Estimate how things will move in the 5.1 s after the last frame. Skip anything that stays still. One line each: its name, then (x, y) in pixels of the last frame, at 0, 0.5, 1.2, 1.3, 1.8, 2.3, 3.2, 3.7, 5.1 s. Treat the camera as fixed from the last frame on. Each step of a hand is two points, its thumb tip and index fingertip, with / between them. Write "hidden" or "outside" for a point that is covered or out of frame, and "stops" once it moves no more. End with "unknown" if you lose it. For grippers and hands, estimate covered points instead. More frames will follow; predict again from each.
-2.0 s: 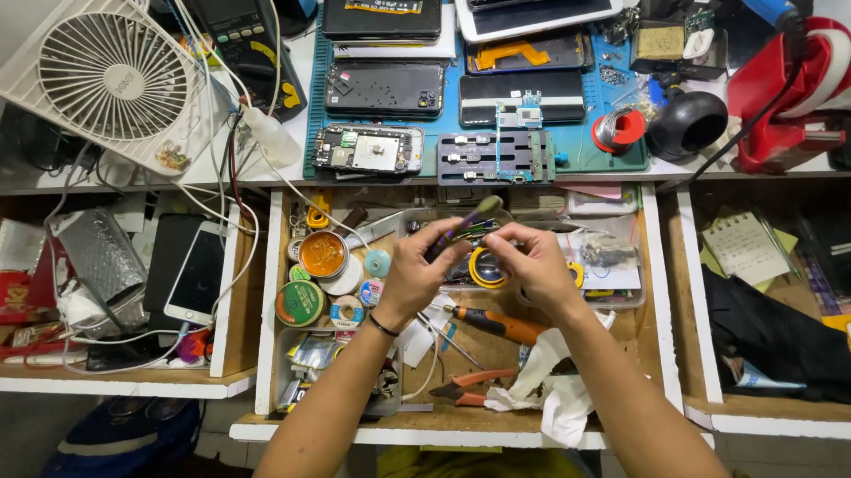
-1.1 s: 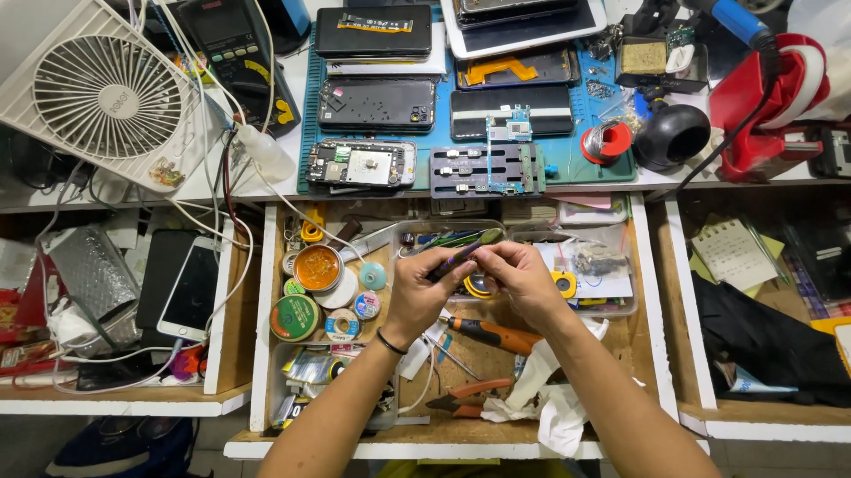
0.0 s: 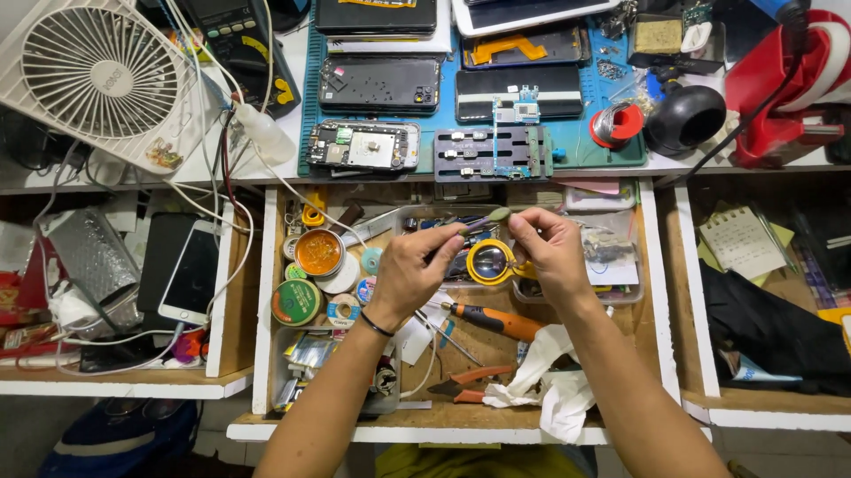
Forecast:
tiny dark phone component: (509, 219) (505, 217) (476, 244) (479, 242) (495, 227) (510, 214) (476, 239) stops
left hand: (460, 240)/(470, 227) (451, 236)/(459, 224) (484, 256)/(481, 245) (483, 255)/(479, 249) (464, 237)/(477, 219) (453, 238)/(460, 221) (470, 240)/(474, 228) (475, 241)/(472, 239) (479, 247)/(482, 231)
right hand: (509, 215)/(503, 227) (507, 216)/(503, 230) (480, 245)/(477, 255) (480, 242)/(477, 253) (506, 219)/(498, 225) (517, 218)/(509, 218) (487, 236)/(479, 241) stops

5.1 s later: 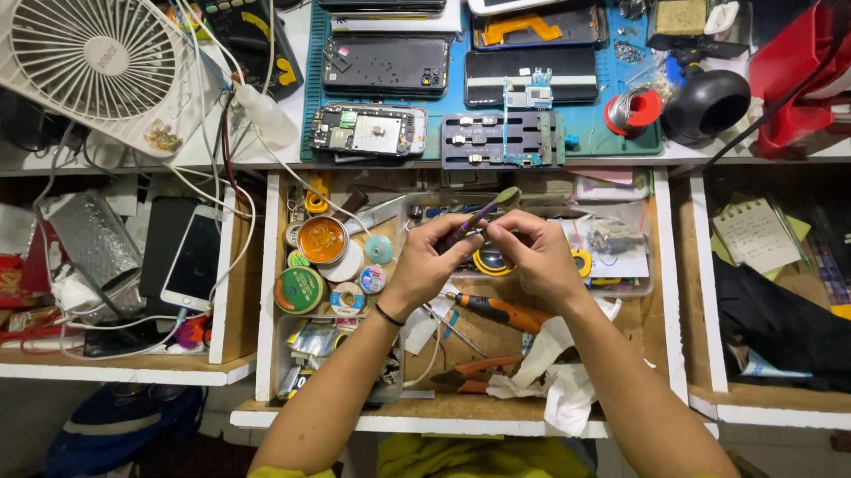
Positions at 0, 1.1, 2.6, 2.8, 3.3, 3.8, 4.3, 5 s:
purple and green toothbrush: (479, 216) (450, 198) (515, 268) (468, 237) (455, 229) (451, 227) (442, 217) (423, 206)
tiny dark phone component: (484, 227) (512, 208) (598, 172) (545, 197) (498, 220) hidden hidden hidden
long white tissue piece: (544, 349) (544, 349) (521, 287) (507, 257) (500, 268) (480, 255) (484, 266) (475, 251)
left hand: (485, 238)/(489, 222) (465, 227)/(475, 210) (507, 286)/(509, 282) (497, 265)/(503, 242) (497, 255)/(493, 245) (481, 232)/(483, 228) (486, 241)/(486, 234) (466, 223)/(473, 218)
right hand: (487, 229)/(481, 237) (522, 204)/(514, 208) (609, 169)/(592, 171) (551, 196)/(540, 200) (502, 219)/(493, 220) (487, 232)/(482, 234) (487, 238)/(490, 234) (488, 244)/(484, 257)

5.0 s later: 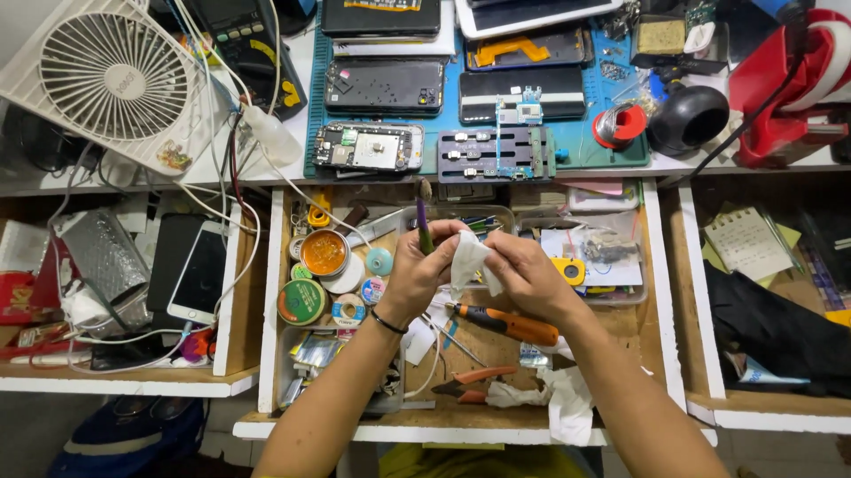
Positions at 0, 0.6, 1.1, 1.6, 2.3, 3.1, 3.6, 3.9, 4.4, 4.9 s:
purple and green toothbrush: (422, 218) (425, 232) (445, 251) (463, 265) (432, 238) (445, 230) (458, 233) (488, 232) stops
tiny dark phone component: hidden hidden hidden hidden (495, 232) (480, 239) (483, 242) hidden hidden hidden
long white tissue piece: (472, 260) (483, 250) (483, 233) (474, 237) (473, 270) (477, 374) stops
left hand: (463, 233)/(469, 228) (471, 244)/(469, 229) (471, 250)/(477, 244) (475, 253)/(479, 247) (471, 253)/(475, 239) (483, 242)/(484, 228) (484, 242)/(483, 227) (472, 244)/(485, 231) stops
right hand: (484, 254)/(481, 266) (482, 252)/(480, 244) (484, 252)/(482, 247) (483, 251)/(478, 249) (501, 229)/(496, 238) (489, 237)/(480, 247) (489, 239)/(483, 250) (518, 217)/(508, 229) (527, 212)/(516, 219) (529, 214)/(517, 221)

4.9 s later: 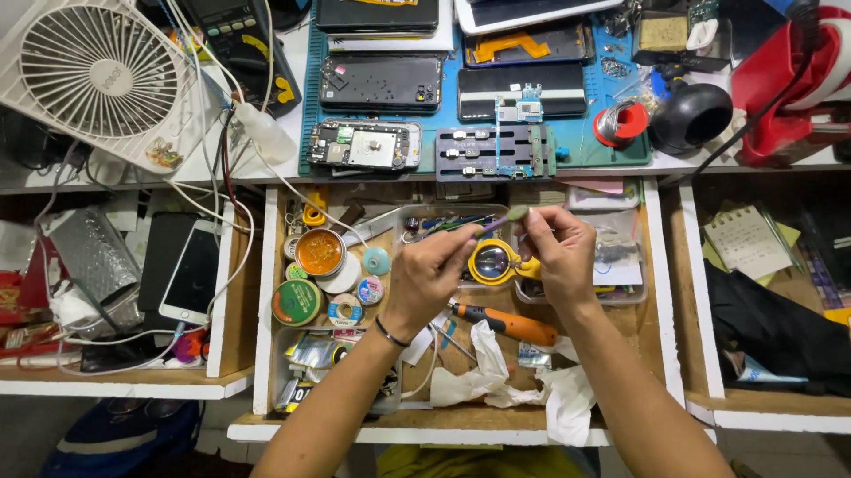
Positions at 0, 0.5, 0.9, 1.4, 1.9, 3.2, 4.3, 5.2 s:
purple and green toothbrush: (488, 228) (450, 203) (469, 221) (469, 219) (484, 229) (473, 246) (489, 230) (469, 231)
tiny dark phone component: hidden (503, 223) (480, 233) (492, 229) hidden hidden hidden (483, 240)
left hand: (474, 246)/(482, 231) (445, 224)/(454, 213) (488, 240)/(485, 225) (480, 245)/(475, 215) (472, 245)/(480, 229) (476, 249)/(474, 243) (478, 246)/(473, 247) (484, 249)/(478, 244)
right hand: (528, 211)/(516, 218) (510, 218)/(500, 226) (486, 235)/(474, 241) (495, 225)/(480, 229) (525, 209)/(507, 218) (484, 241)/(471, 249) (523, 212)/(512, 227) (492, 236)/(486, 253)

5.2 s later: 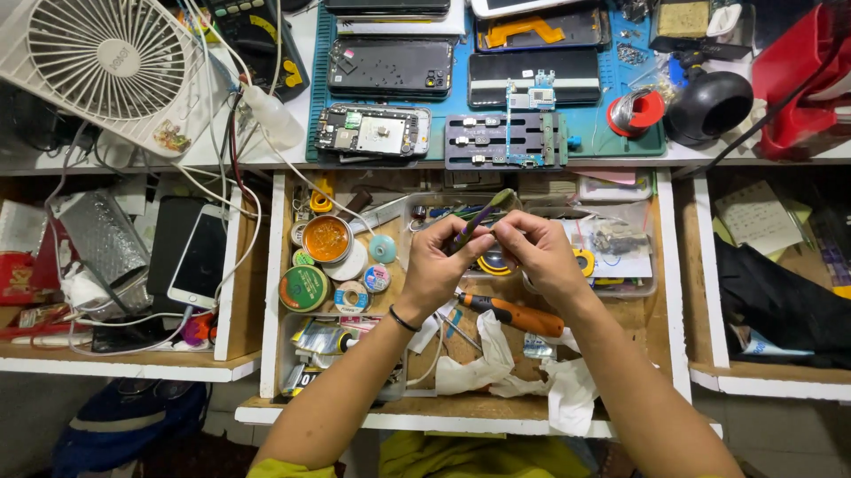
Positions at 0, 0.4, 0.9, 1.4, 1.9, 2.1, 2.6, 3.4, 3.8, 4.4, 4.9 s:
purple and green toothbrush: (477, 220) (476, 223) (473, 214) (492, 219) (497, 223) (478, 200) (470, 204) (466, 206) (465, 206) (467, 207) (471, 209)
tiny dark phone component: (492, 230) (495, 227) (492, 225) (507, 215) (521, 206) (527, 202) (505, 217) (486, 231) stops
left hand: (493, 239)/(487, 233) (499, 243)/(492, 233) (495, 233)/(491, 221) (482, 232)/(492, 212) (482, 238)/(490, 221) (463, 220)/(471, 201) (476, 222)/(480, 210) (485, 228)/(486, 223) stops
right hand: (501, 225)/(494, 243) (497, 219)/(492, 242) (494, 219)/(488, 230) (528, 201)/(519, 209) (536, 199)/(523, 207) (535, 202)/(525, 206) (510, 215)/(506, 226) (495, 234)/(483, 243) stops

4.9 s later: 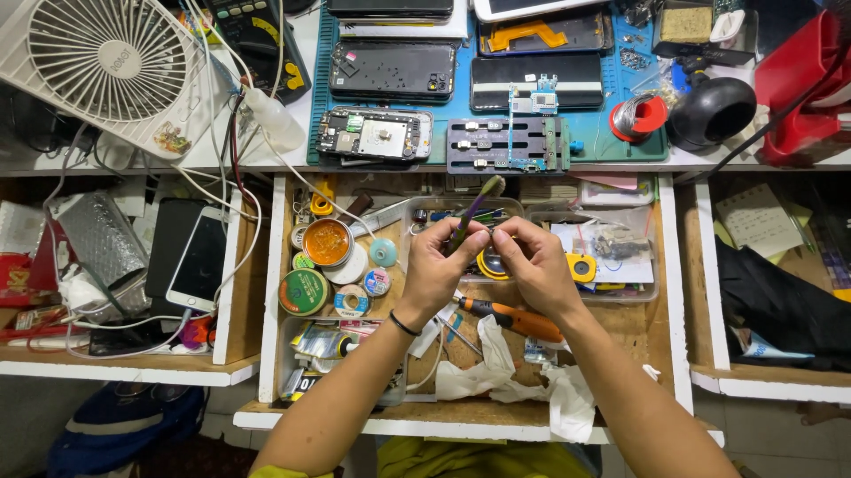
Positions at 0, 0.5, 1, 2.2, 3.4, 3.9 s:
tiny dark phone component: (491, 232) (544, 199) (528, 206) (527, 206) (488, 234) (487, 231)
left hand: (488, 235)/(487, 229) (465, 227)/(474, 209) (461, 217)/(468, 202) (472, 222)/(476, 211) (493, 240)/(494, 230) (488, 239)/(490, 231)
right hand: (498, 231)/(485, 243) (550, 200)/(534, 210) (535, 207)/(521, 217) (533, 208)/(521, 221) (491, 237)/(483, 242) (490, 237)/(483, 236)

